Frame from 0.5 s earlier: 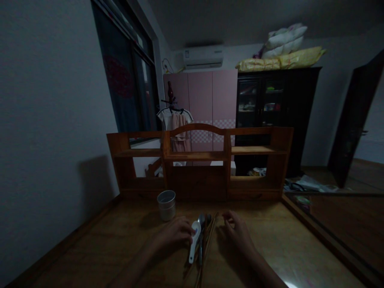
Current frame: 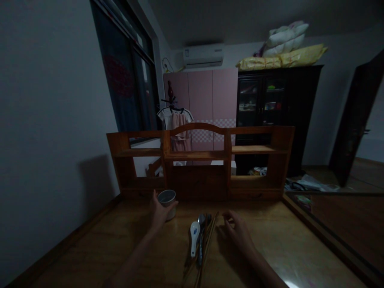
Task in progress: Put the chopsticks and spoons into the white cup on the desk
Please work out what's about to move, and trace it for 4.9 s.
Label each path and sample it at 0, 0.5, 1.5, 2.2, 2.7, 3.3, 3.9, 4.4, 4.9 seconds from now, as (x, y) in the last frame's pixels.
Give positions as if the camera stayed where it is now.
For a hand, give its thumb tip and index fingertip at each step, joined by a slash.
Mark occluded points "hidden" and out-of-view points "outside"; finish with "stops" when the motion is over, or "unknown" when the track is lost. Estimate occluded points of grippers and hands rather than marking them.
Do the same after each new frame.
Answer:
white cup: (167, 205) (216, 213) (227, 207) stops
bunch of wooden chopsticks: (206, 246) (206, 246) (206, 246) (206, 246) (203, 251) (207, 253) (214, 253) (216, 250) (223, 222)
left hand: (175, 200)/(155, 189) (222, 227)/(214, 197) (202, 218)/(202, 221) (206, 233)/(207, 240) (204, 233)/(209, 237) (203, 230)/(205, 243) (206, 235)/(207, 246) (207, 247)/(210, 246) (213, 254)/(223, 240)
right hand: (227, 220)/(223, 218) (219, 228)/(224, 204) (239, 207)/(252, 196) (206, 228)/(211, 238) (206, 228)/(213, 243) (211, 236)/(214, 244) (210, 233)/(213, 239) (214, 234)/(213, 235) (227, 217)/(224, 207)

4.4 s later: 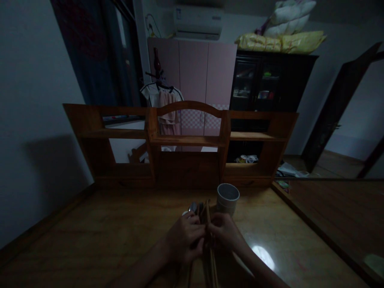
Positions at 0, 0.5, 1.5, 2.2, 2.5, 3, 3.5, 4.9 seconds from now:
bunch of wooden chopsticks: (211, 242) (223, 214) (222, 209) (236, 201) (240, 202) (240, 206) (239, 207) (225, 216)
single wooden chopstick: hidden hidden hidden (198, 228) (198, 228) (198, 228) (204, 218) (207, 210)
left hand: (202, 241)/(206, 240) (210, 249)/(221, 235) (213, 255)/(225, 229) (204, 226)/(209, 219) (203, 230)/(199, 222) (192, 226)/(194, 223) (202, 230)/(203, 221) (208, 219)/(210, 215)
right hand: (208, 225)/(207, 226) (228, 211)/(226, 200) (215, 215)/(213, 219) (228, 199)/(228, 206) (231, 197)/(231, 205) (230, 198)/(231, 208) (229, 200)/(233, 213) (214, 220)/(213, 221)

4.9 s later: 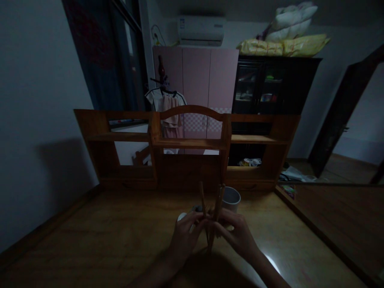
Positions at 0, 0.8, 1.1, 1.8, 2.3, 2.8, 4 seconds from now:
bunch of wooden chopsticks: (216, 216) (215, 215) (215, 213) (182, 198) (188, 196) (219, 208) (222, 215)
single wooden chopstick: (205, 213) (213, 214) (212, 213) (210, 240) (201, 263) (195, 265) (195, 265)
left hand: (207, 222)/(210, 218) (217, 237)/(219, 236) (215, 240)/(219, 237) (193, 213)/(195, 213) (202, 219)/(203, 217) (219, 246)/(225, 248) (218, 246)/(224, 246)
right hand: (213, 223)/(212, 225) (213, 223)/(222, 231) (212, 222)/(222, 232) (206, 227)/(206, 211) (205, 234)/(207, 210) (219, 214)/(216, 210) (216, 227)/(213, 219)

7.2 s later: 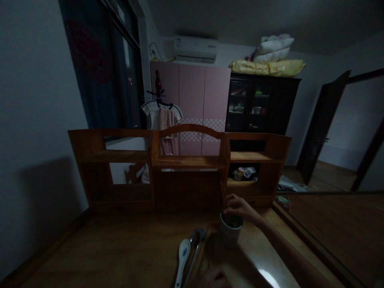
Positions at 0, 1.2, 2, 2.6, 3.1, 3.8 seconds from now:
left hand: outside outside outside outside (198, 252)/(204, 244) (199, 266)/(205, 251)
right hand: (225, 212)/(230, 213) (230, 211)/(226, 207) (233, 201)/(226, 199) (236, 198)/(231, 197) (239, 244)/(230, 238) (219, 279)/(215, 277)

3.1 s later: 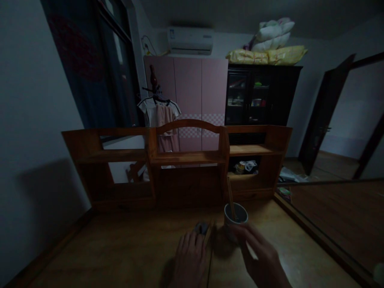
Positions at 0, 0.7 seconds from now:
left hand: (200, 246)/(205, 238) (202, 259)/(207, 245)
right hand: (239, 237)/(231, 232) (222, 271)/(218, 268)

